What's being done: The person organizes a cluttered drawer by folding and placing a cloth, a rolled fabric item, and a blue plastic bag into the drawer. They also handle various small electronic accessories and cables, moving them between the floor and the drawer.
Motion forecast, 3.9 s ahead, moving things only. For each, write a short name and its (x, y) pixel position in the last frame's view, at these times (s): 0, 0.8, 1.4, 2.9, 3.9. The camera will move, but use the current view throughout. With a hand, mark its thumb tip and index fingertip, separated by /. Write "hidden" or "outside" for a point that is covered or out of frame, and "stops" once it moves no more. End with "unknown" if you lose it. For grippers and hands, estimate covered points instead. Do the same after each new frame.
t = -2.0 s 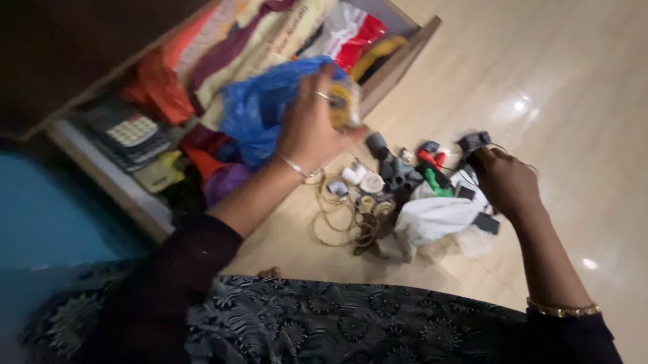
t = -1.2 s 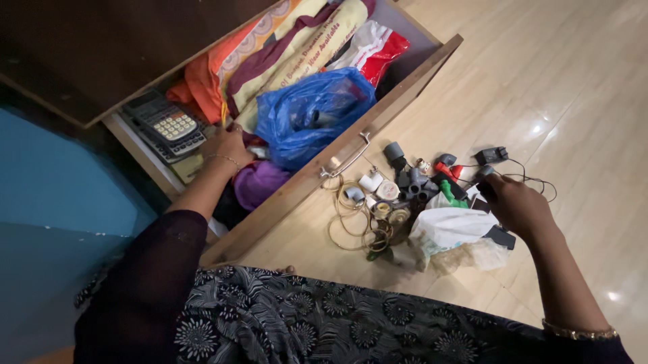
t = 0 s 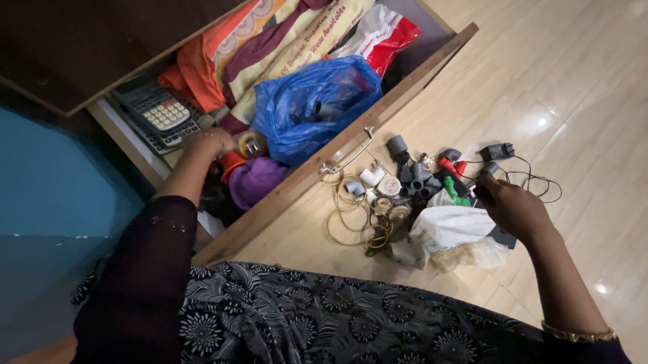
black cloth with loop: (484, 193) (484, 198) (517, 218) (520, 225) (450, 186)
white plug-in device: hidden hidden (413, 237) (398, 251) (434, 162)
left hand: (236, 140)/(220, 148) (261, 91)/(249, 89) (401, 200)/(394, 191) (395, 248)/(405, 238) (422, 186)/(454, 152)
right hand: (480, 193)/(481, 187) (479, 199)/(484, 191) (513, 221)/(514, 208) (513, 226)/(516, 222) (442, 194)/(447, 174)

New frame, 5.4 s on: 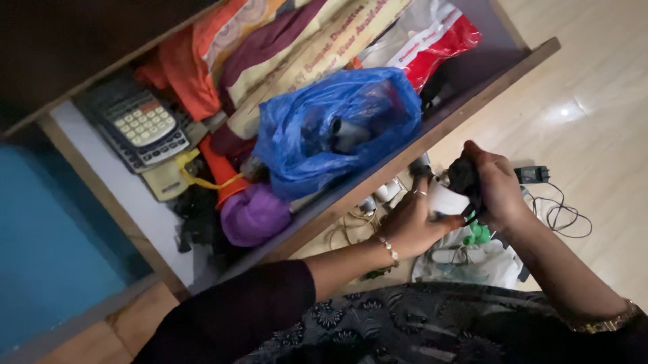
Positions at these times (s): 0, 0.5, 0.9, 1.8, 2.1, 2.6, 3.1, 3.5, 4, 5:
black cloth with loop: (464, 178) (470, 206) (481, 233) (453, 241) (479, 206) (446, 231) (470, 208) (445, 211) (457, 213) (456, 211)
white plug-in device: (446, 200) (437, 207) (440, 185) (464, 198) (441, 188) (442, 205) (435, 215) (427, 192) (436, 227) (431, 220)
left hand: (465, 222)/(433, 175) (455, 230)/(427, 173) (457, 211)/(436, 171) (483, 223)/(455, 183) (457, 202)/(430, 182) (436, 225)/(455, 194) (436, 232)/(446, 198) (423, 211)/(429, 169) (429, 246)/(451, 244) (425, 238)/(446, 236)
right hand: (473, 145)/(461, 165) (496, 178)/(472, 183) (515, 217)/(488, 219) (488, 196)/(459, 186) (488, 209)/(491, 193) (461, 215)/(449, 212) (469, 211)/(474, 207) (444, 231)/(448, 208) (463, 217)/(455, 207) (451, 212)/(456, 209)

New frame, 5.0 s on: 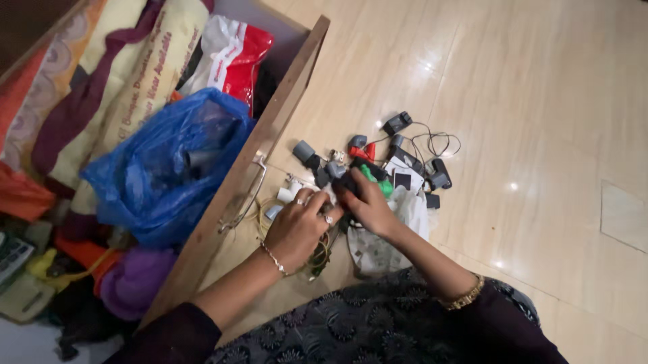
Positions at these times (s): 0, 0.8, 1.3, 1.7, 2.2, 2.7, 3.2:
black cloth with loop: (345, 186) (364, 171) (335, 183) (354, 182) (362, 189) (365, 189) (374, 186)
white plug-in device: (324, 204) (326, 196) (313, 186) (227, 113) (195, 128) (164, 143) (133, 158)
left hand: (321, 223)/(338, 213) (335, 210)/(323, 179) (320, 200)/(313, 163) (251, 130)/(213, 85) (178, 157)/(183, 140) (185, 192)/(193, 174) (136, 169)/(125, 106)
right hand: (341, 189)/(345, 184) (372, 157)/(366, 160) (332, 187)/(335, 174) (350, 186)/(355, 182) (360, 194)/(360, 187) (362, 196)/(362, 186) (369, 191)/(370, 184)

